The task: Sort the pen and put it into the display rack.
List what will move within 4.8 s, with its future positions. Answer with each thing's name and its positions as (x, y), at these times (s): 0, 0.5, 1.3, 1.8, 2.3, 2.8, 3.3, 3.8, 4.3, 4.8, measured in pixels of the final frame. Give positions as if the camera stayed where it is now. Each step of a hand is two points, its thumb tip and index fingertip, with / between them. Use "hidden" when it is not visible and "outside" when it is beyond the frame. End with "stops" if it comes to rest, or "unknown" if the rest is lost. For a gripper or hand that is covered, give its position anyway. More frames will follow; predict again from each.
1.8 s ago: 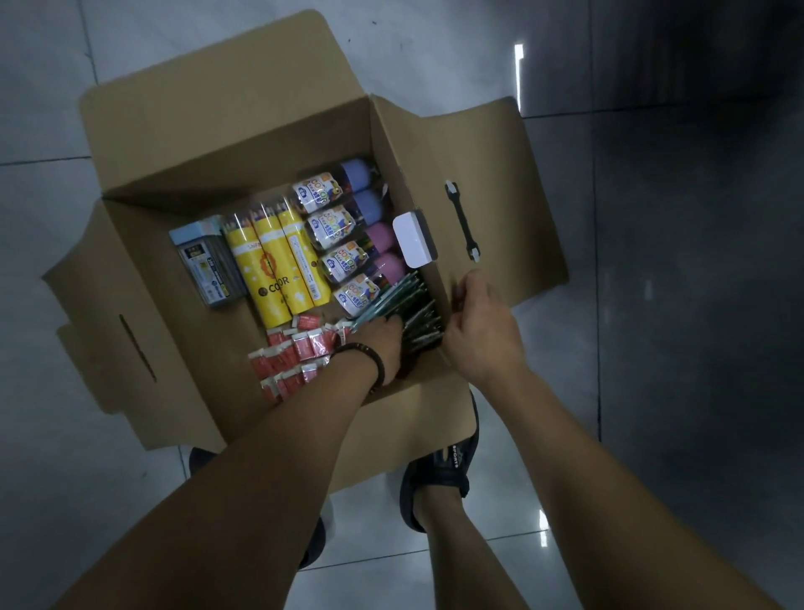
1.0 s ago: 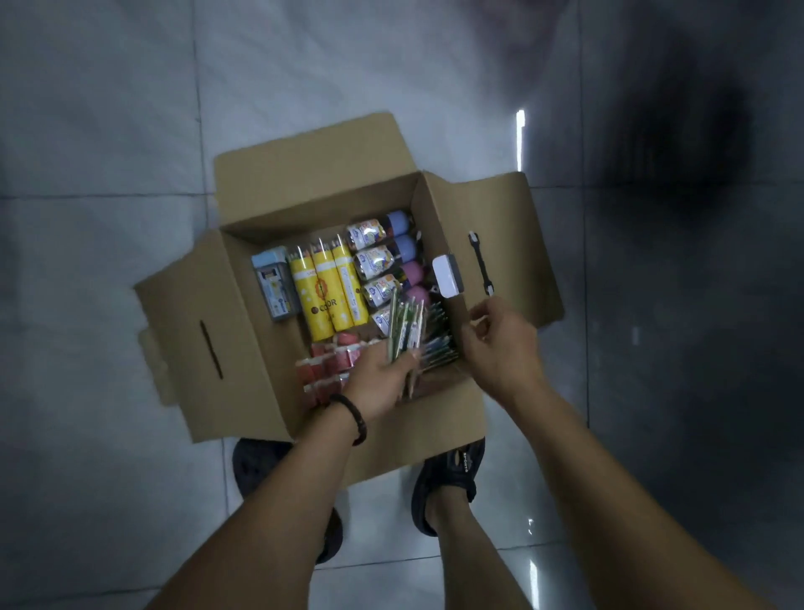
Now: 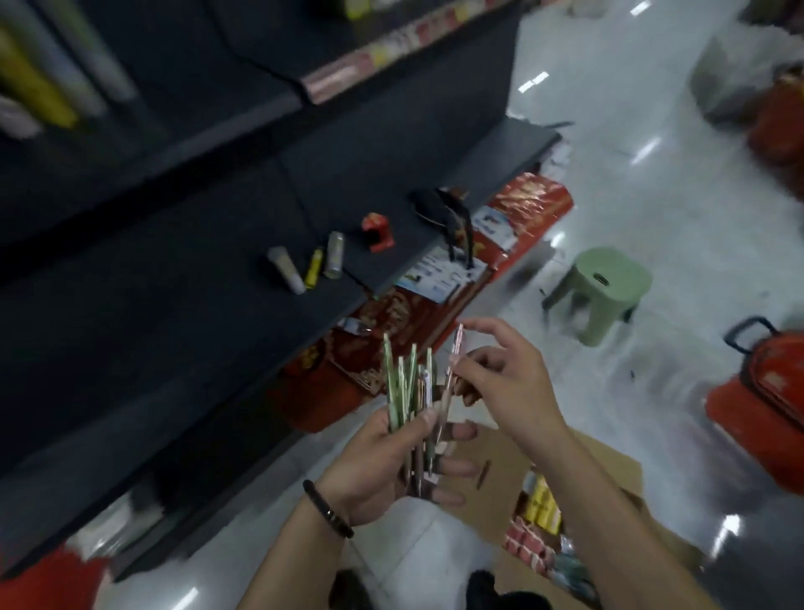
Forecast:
bunch of green and pink pens: (408, 405) outside outside outside outside outside outside outside outside outside
pink pen: (448, 381) outside outside outside outside hidden hidden hidden hidden hidden
left hand: (437, 409)/(455, 400) outside outside outside outside outside outside outside outside outside
right hand: (451, 356)/(455, 326) outside outside outside outside outside outside outside outside outside

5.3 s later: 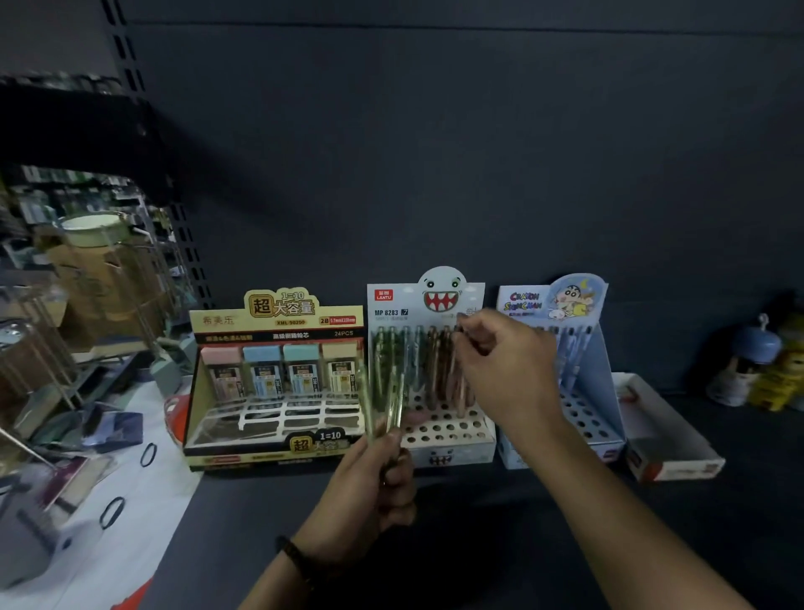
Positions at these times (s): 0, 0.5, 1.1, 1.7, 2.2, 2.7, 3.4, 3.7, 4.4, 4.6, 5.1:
bunch of green and pink pens: (382, 410) (389, 416) (377, 410) (342, 404) (334, 403) (348, 397) hidden hidden hidden hidden hidden
green pen: hidden hidden (398, 392) (414, 359) (392, 366) (390, 373) hidden hidden hidden hidden hidden
green pen: hidden hidden hidden hidden (345, 386) (365, 382) (391, 364) (382, 373) hidden hidden hidden
green pen: hidden hidden hidden hidden (314, 397) (332, 390) (294, 396) (301, 391) (353, 373) (367, 375) (403, 359)
left hand: (403, 430)/(430, 423) (400, 434)/(418, 414) (398, 423)/(406, 422) (357, 409)/(368, 399) (348, 412)/(356, 421) (358, 408)/(370, 412) (315, 402)/(326, 411) (311, 411)/(326, 410) (352, 412)/(363, 395) (360, 413)/(370, 395) (402, 448)/(399, 442)
right hand: (459, 332)/(456, 326) (449, 344)/(444, 346) (408, 365)/(409, 344) (421, 330)/(427, 305) (394, 345)/(396, 324) (390, 335)/(388, 317) (390, 335)/(395, 314) (381, 344)/(384, 327) (370, 353)/(374, 329) (371, 358)/(373, 329) (410, 336)/(407, 307)

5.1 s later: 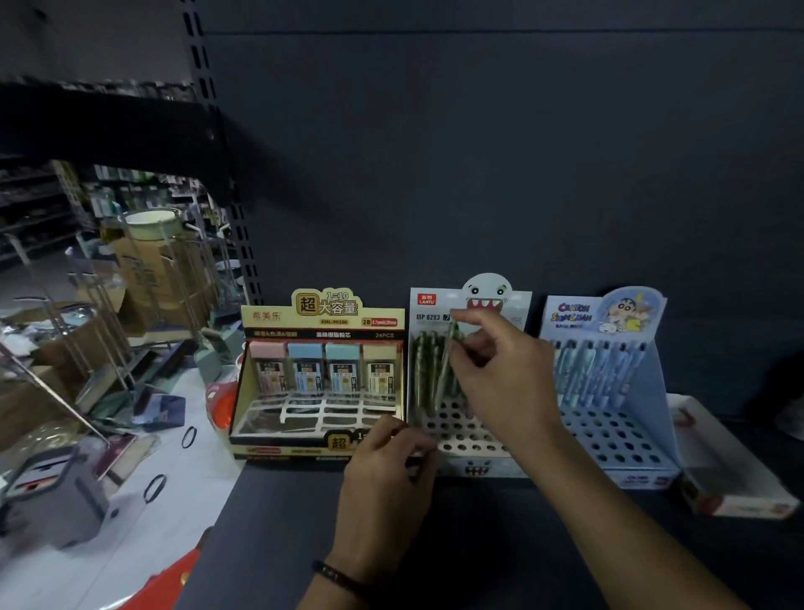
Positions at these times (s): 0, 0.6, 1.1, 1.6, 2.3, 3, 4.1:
green pen: (445, 365) (430, 384) (432, 380) hidden hidden hidden hidden
left hand: (438, 455)/(435, 448) (435, 461)/(441, 459) (482, 486)/(485, 483) unknown
right hand: (451, 342)/(450, 313) (434, 372)/(429, 345) (566, 476)/(562, 461) unknown

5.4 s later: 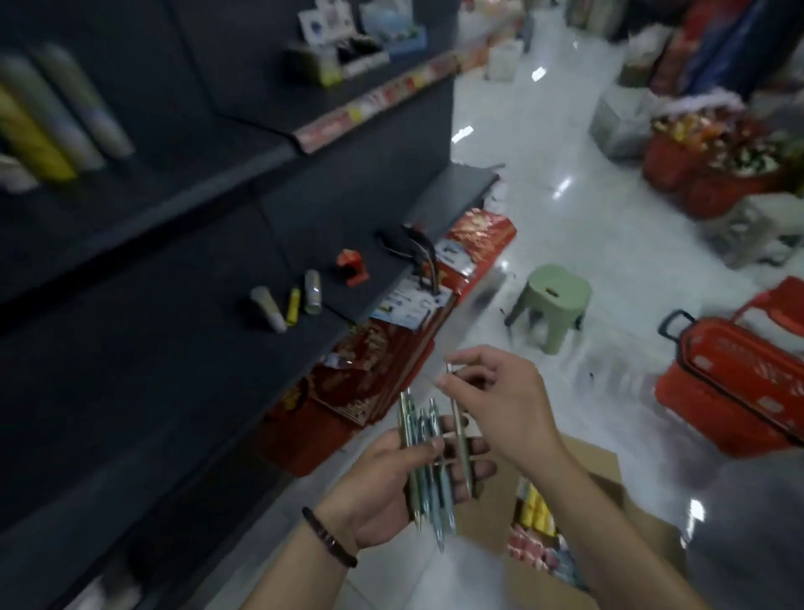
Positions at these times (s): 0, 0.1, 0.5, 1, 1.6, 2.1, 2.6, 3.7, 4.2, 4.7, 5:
bunch of blue and green pens: (425, 463) (346, 461) outside outside outside outside outside outside outside outside outside
green pen: (460, 430) (371, 419) outside outside outside outside outside hidden hidden hidden hidden
left hand: (447, 443)/(464, 430) (363, 437)/(381, 428) outside/(33, 389) outside outside outside outside outside outside outside outside
right hand: (436, 377)/(445, 361) (341, 368)/(350, 355) outside outside outside outside outside outside outside outside outside

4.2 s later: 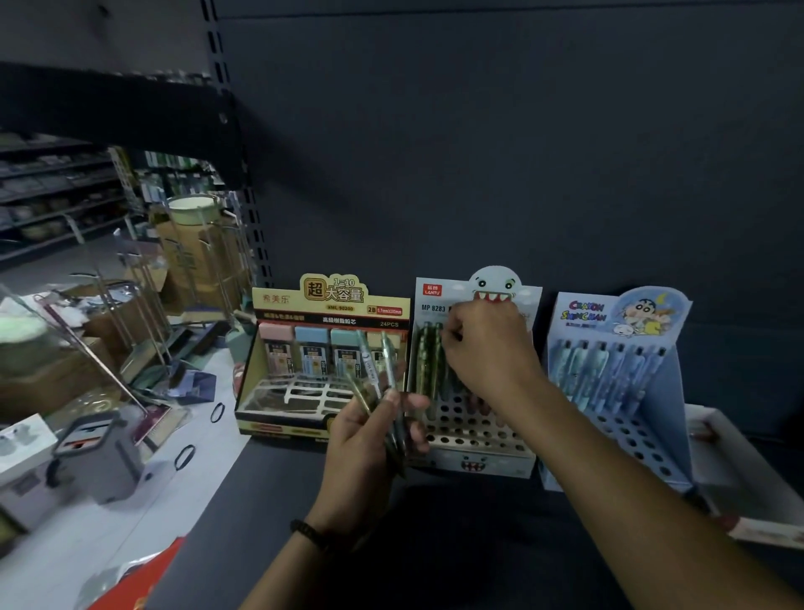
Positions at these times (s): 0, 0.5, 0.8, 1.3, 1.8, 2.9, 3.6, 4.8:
bunch of blue and green pens: (382, 392) (406, 397) (415, 410) (374, 387) (383, 390) hidden hidden hidden
light blue pen: hidden (427, 377) (418, 374) (468, 343) (461, 364) hidden hidden hidden
light blue pen: hidden (406, 382) (430, 397) (382, 372) (393, 375) (461, 343) (451, 362) hidden
olive gold pen: (361, 400) (389, 410) (396, 415) (358, 403) (366, 405) hidden (377, 386) (422, 371)
left hand: (394, 392)/(409, 386) (421, 404)/(446, 422) (432, 411)/(447, 427) (381, 388)/(393, 373) (391, 390)/(401, 376) (389, 389)/(412, 391) (385, 412)/(397, 388) (408, 403)/(415, 388)
right hand: (456, 328)/(449, 335) (426, 332)/(419, 315) (422, 336)/(421, 320) (482, 303)/(481, 305) (466, 328)/(460, 332) (474, 309)/(475, 288) (452, 332)/(445, 316) (426, 343)/(426, 311)

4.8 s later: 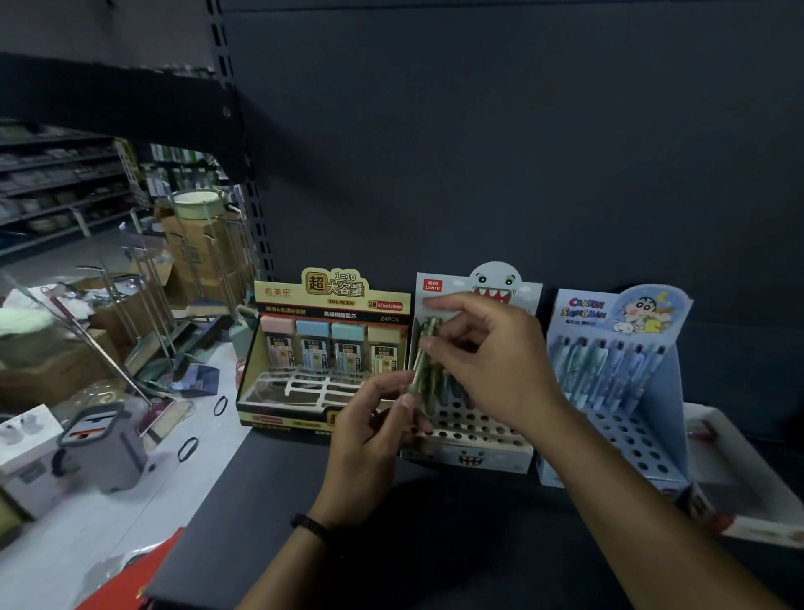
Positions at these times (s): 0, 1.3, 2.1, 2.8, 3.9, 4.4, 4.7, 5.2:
olive gold pen: (421, 365) (473, 370) hidden hidden hidden hidden hidden hidden
left hand: (407, 397)/(414, 382) (417, 447)/(416, 444) unknown
right hand: (425, 338)/(425, 305) (491, 390)/(477, 374) unknown

